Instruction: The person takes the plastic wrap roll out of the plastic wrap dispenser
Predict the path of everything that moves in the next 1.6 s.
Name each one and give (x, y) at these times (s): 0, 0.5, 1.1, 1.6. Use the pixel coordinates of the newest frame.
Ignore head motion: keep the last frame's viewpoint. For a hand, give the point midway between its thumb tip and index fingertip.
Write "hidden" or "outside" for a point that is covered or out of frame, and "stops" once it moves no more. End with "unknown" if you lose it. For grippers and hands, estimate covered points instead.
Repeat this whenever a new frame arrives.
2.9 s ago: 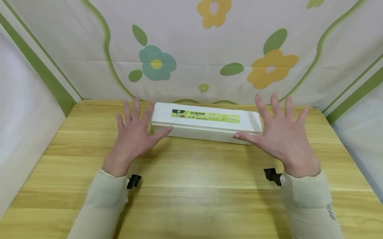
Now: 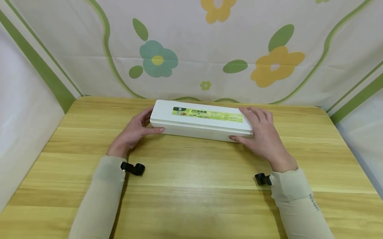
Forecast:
right hand: (236, 124) (236, 124) (236, 123) (219, 121)

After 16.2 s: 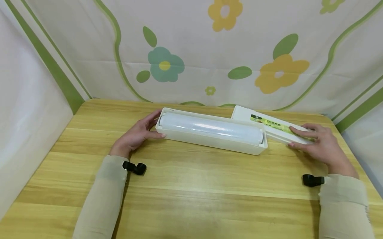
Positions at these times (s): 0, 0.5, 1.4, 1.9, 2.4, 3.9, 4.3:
right hand: (294, 137) (292, 136) (289, 134) (269, 128) (250, 132) (237, 134) (238, 135)

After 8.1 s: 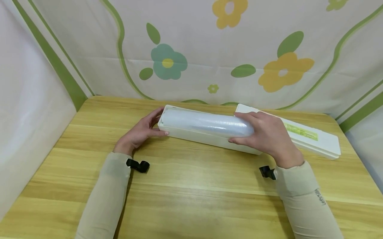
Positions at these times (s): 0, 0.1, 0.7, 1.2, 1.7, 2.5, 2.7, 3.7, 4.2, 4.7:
plastic wrap roll: (214, 123) (213, 123) (213, 123) (214, 123) (214, 124) (217, 121) (217, 119) (231, 138) (241, 149) (247, 156)
right hand: (235, 130) (235, 130) (235, 130) (235, 131) (235, 131) (239, 128) (243, 126) (258, 145) (266, 156) (273, 163)

